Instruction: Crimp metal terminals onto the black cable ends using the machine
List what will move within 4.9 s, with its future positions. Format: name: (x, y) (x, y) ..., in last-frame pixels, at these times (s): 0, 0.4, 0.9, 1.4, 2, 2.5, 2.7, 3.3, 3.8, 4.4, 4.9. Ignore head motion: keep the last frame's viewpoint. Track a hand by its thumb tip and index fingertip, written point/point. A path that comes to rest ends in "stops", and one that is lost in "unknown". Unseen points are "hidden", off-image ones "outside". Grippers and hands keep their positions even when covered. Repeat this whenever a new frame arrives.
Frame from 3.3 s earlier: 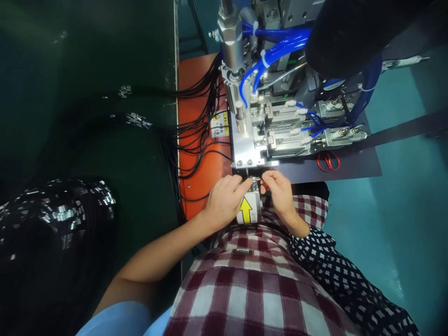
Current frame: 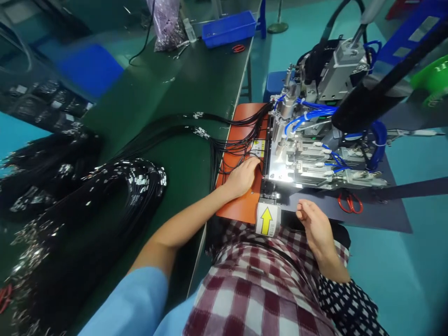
black cable: hidden (217, 186) (274, 198) (229, 200) (232, 202) (231, 203) (230, 204) (229, 202) (226, 203) (228, 201) (229, 199)
left hand: (250, 172)/(259, 163) (217, 202)/(220, 205) (259, 191)/(261, 192) (265, 221)/(268, 226) (276, 214)/(275, 218) (278, 219)/(278, 216) (282, 219)/(281, 217) (281, 217)/(274, 223) (278, 228)/(272, 232) (277, 209)/(275, 211) (278, 208)/(271, 211)
right hand: (302, 202)/(299, 203) (321, 208)/(319, 209) (291, 222)/(296, 202) (275, 218)/(276, 215) (289, 211)/(287, 211) (279, 216)/(280, 220) (277, 218)/(280, 223) (285, 218)/(277, 214) (282, 224)/(275, 227) (277, 217)/(276, 217) (269, 214)/(273, 223)

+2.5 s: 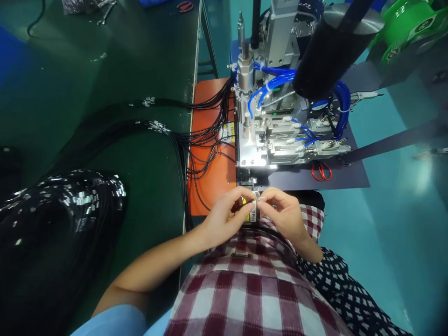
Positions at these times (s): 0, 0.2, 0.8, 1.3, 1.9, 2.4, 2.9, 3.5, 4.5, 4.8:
left hand: (256, 206)/(256, 202) (259, 206)/(258, 204) (258, 204)/(253, 211) (257, 215)/(253, 219) (254, 196)/(253, 198) (254, 195)/(249, 198) (254, 193)/(249, 197) stops
right hand: (257, 202)/(259, 205) (256, 205)/(259, 209) (263, 204)/(254, 202) (261, 210)/(254, 214) (256, 203)/(255, 203) (248, 202)/(252, 210) (255, 197)/(255, 197) (252, 195)/(254, 200) stops

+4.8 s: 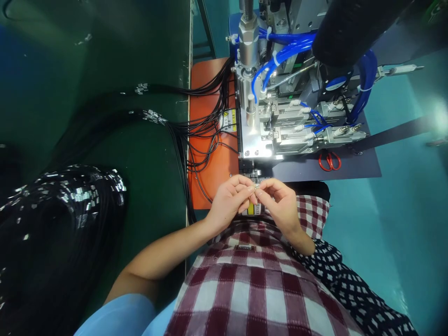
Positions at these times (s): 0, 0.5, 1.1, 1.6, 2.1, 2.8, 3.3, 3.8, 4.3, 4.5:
left hand: (255, 186)/(253, 189) (255, 186)/(253, 189) (255, 185)/(253, 189) (255, 185)/(252, 189) (257, 189)/(260, 184) (264, 198)/(262, 198) (259, 189)/(255, 192) (266, 194)/(258, 185) (261, 195)/(260, 197) (260, 194)/(258, 198)
right hand: (256, 189)/(258, 191) (256, 189)/(258, 191) (259, 190)/(259, 187) (258, 187)/(259, 190) (259, 187)/(261, 193) (261, 194)/(262, 201) (264, 188)/(265, 194) (263, 188)/(264, 194) (262, 192)/(264, 198) (262, 192)/(263, 198)

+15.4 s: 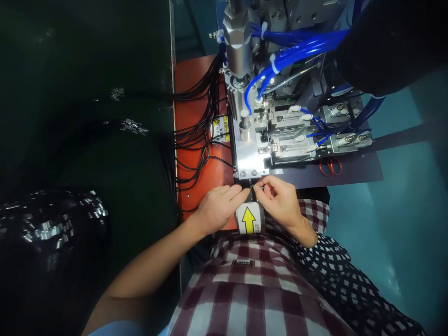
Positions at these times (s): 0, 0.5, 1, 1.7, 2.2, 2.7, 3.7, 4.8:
left hand: (241, 197)/(248, 190) (240, 197)/(248, 191) (241, 198)/(249, 191) (241, 198)/(248, 191) (237, 198)/(247, 189) (239, 200)/(247, 192) (233, 193)/(236, 195) (249, 199)/(255, 189)
right hand: (256, 187)/(258, 190) (261, 184)/(261, 187) (265, 188)/(264, 192) (263, 191)/(263, 195) (265, 183)/(262, 190) (263, 180)/(264, 191) (259, 182)/(261, 188) (261, 186)/(262, 192)

